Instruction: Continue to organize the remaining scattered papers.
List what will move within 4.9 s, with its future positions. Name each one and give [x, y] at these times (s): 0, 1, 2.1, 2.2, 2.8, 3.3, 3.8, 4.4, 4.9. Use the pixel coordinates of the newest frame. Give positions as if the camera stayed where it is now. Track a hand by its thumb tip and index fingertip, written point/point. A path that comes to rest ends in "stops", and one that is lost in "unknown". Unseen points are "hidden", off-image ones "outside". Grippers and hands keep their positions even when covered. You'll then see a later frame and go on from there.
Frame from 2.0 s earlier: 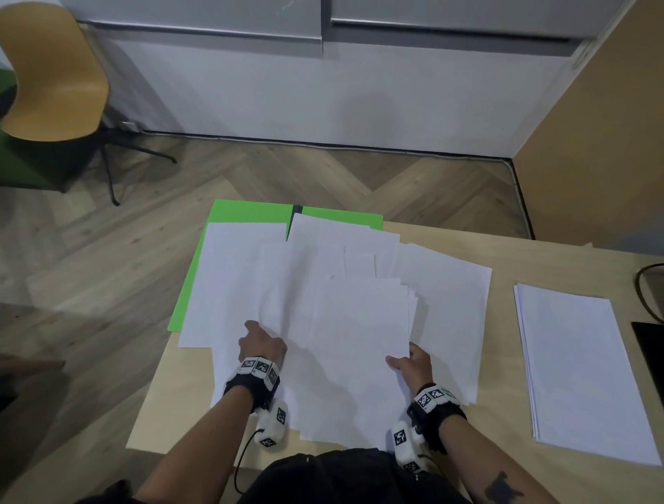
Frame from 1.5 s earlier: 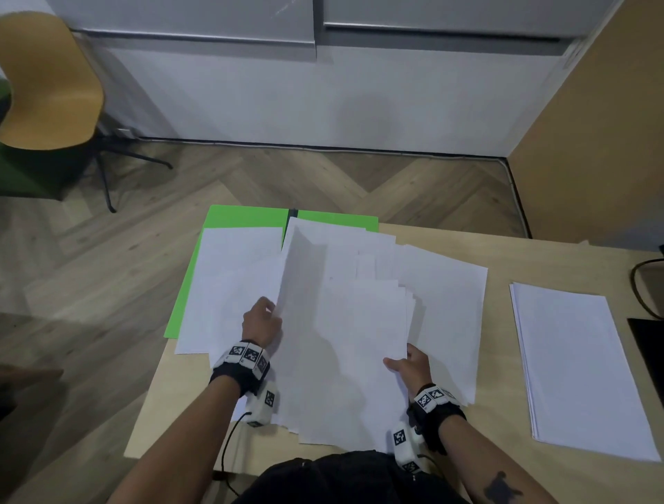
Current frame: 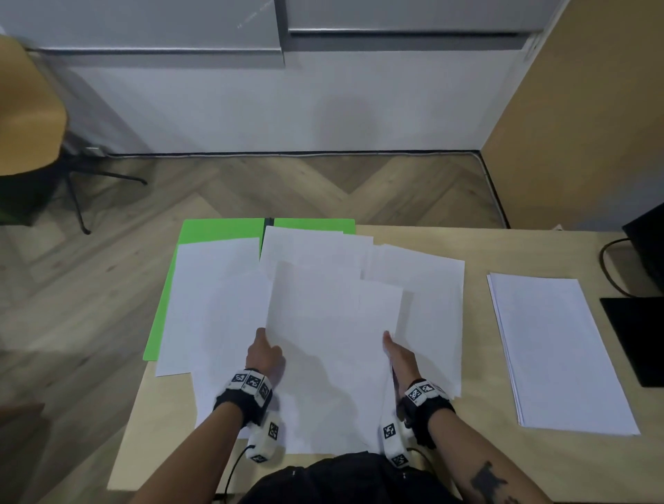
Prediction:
stack of white papers: [332, 362] [322, 259] [343, 313] [342, 323] [338, 331] [333, 334] [343, 332] [340, 321] [340, 319]
left hand: [271, 350]/[273, 338] [289, 293]/[286, 279] [316, 301]/[317, 280] [311, 305]/[312, 284] [309, 318]/[311, 291] [313, 334]/[309, 303] [305, 317]/[305, 300] [307, 315]/[309, 293] [284, 320]/[289, 315]
right hand: [383, 329]/[388, 353] [370, 295]/[372, 298] [377, 305]/[382, 288] [381, 308]/[385, 293] [376, 322]/[380, 299] [360, 338]/[370, 313] [383, 323]/[385, 309] [369, 332]/[375, 301] [391, 335]/[391, 329]

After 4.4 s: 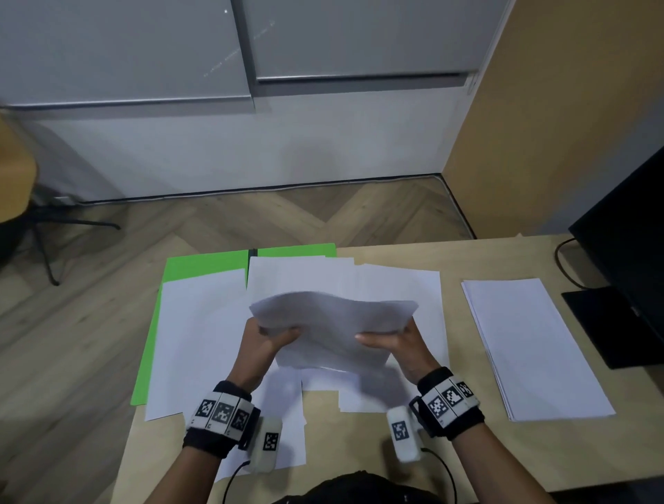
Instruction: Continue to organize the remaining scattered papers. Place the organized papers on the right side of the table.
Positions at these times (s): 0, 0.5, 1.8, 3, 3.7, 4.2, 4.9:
stack of white papers: [332, 330] [331, 333] [408, 305] [536, 346] stops
left hand: [300, 333]/[299, 311] [277, 343]/[281, 337] [344, 306]/[351, 302] [489, 339]/[489, 336] [480, 322]/[466, 320] [393, 336]/[367, 321] [238, 381]/[186, 374]
right hand: [359, 342]/[361, 313] [379, 345]/[379, 339] [457, 314]/[459, 310] [568, 336]/[562, 326] [548, 315]/[558, 310] [447, 310]/[452, 285] [283, 383]/[295, 347]

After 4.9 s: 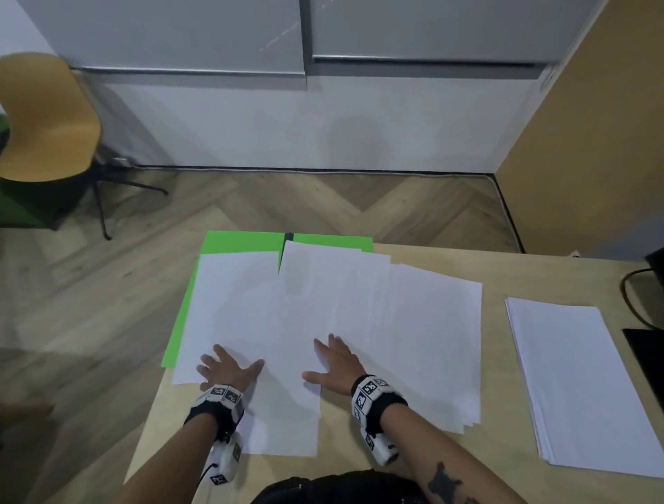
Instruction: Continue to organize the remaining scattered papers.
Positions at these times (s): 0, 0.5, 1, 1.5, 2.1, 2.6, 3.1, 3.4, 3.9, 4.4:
bundle of white papers: [275, 369] [280, 368] [296, 350] [321, 376] [322, 382] [324, 379] [315, 428] [320, 366] [326, 357] [338, 354]
white paper sheet: hidden hidden [212, 336] [212, 336] [227, 342] [240, 280] [286, 301] [305, 346] hidden hidden
left hand: [261, 362]/[214, 346] [250, 355]/[240, 341] [254, 335]/[255, 327] [262, 363]/[209, 342] [244, 365]/[201, 356] [236, 279]/[237, 273] [269, 287]/[268, 288] [284, 333]/[284, 332] [306, 328]/[296, 331] [315, 322]/[307, 335]
right hand: [305, 373]/[320, 338] [296, 376]/[306, 352] [320, 345]/[329, 339] [357, 360]/[362, 354] [356, 368]/[360, 363] [360, 365]/[358, 353] [357, 355]/[370, 355] [358, 344]/[355, 356] [341, 349]/[342, 338] [396, 319]/[397, 321]

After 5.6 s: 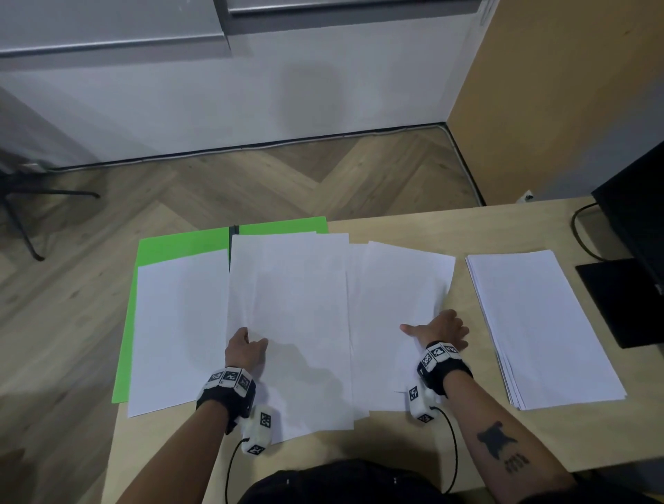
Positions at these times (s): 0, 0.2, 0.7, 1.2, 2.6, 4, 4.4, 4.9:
white paper sheet: [405, 317] [402, 318] [384, 317] [380, 313] [352, 216] hidden hidden hidden
white paper sheet: hidden hidden hidden hidden hidden [397, 324] [399, 325] [396, 277]
right hand: [400, 328]/[442, 323] [412, 333]/[443, 322] [432, 305]/[437, 300] [394, 334]/[428, 317] [390, 270]/[384, 257] [396, 330]/[448, 318] [404, 331]/[435, 327] [405, 291]/[401, 285]

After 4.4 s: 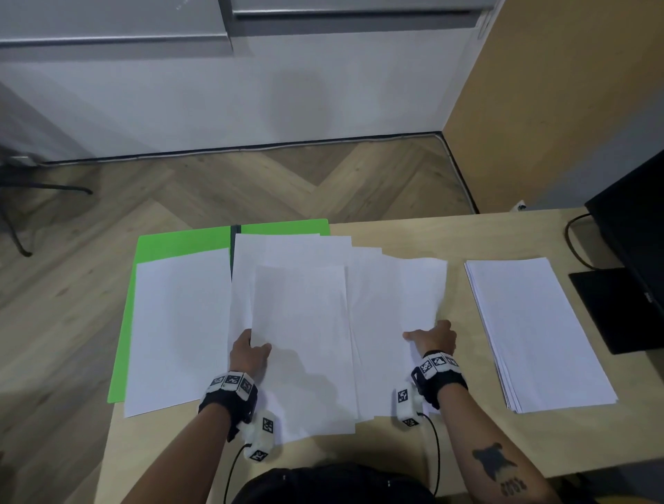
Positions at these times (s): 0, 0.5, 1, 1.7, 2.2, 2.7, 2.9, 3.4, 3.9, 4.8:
bundle of white papers: [303, 349] [301, 350] [271, 404] [308, 352] [306, 356] [310, 357] [304, 367] [309, 364] [312, 362] [323, 298]
white paper sheet: [399, 327] [402, 279] [301, 327] hidden hidden hidden hidden hidden hidden hidden
white paper sheet: hidden hidden [388, 325] [388, 325] [427, 347] [484, 331] [439, 346] [316, 371] hidden hidden
left hand: [266, 346]/[262, 343] [260, 356]/[258, 348] [259, 345]/[262, 345] [260, 346]/[261, 346] [267, 365]/[252, 361] [268, 359]/[264, 363] [266, 355]/[257, 361] [254, 347]/[265, 353] [277, 346]/[264, 348] [280, 304]/[283, 284]
right hand: [404, 333]/[435, 330] [411, 292]/[408, 287] [357, 318]/[361, 312] [397, 339]/[414, 330] [403, 348]/[419, 338] [432, 284]/[432, 287] [415, 281]/[416, 277] [355, 349]/[366, 350] [359, 361]/[353, 357] [362, 291]/[362, 273]

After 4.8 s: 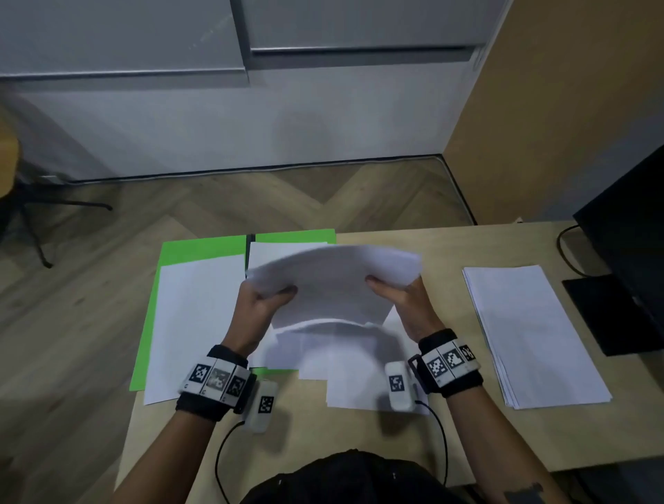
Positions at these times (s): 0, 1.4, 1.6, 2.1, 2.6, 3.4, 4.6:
bundle of white papers: [332, 286] [325, 317] [317, 338] [301, 356] [302, 356] [302, 356] [310, 361]
white paper sheet: [368, 364] [368, 364] [368, 364] [368, 364] [379, 317] [384, 316] hidden
left hand: [295, 290]/[298, 272] [295, 322]/[294, 323] [284, 334]/[289, 329] [265, 352]/[268, 351] [265, 352]/[267, 347] [266, 353]/[267, 349] [270, 337]/[267, 345]
right hand: [366, 281]/[367, 265] [362, 305]/[360, 303] [368, 314]/[369, 313] [381, 339]/[424, 316] [396, 340]/[435, 313] [422, 324]/[435, 329] [360, 341]/[363, 330]

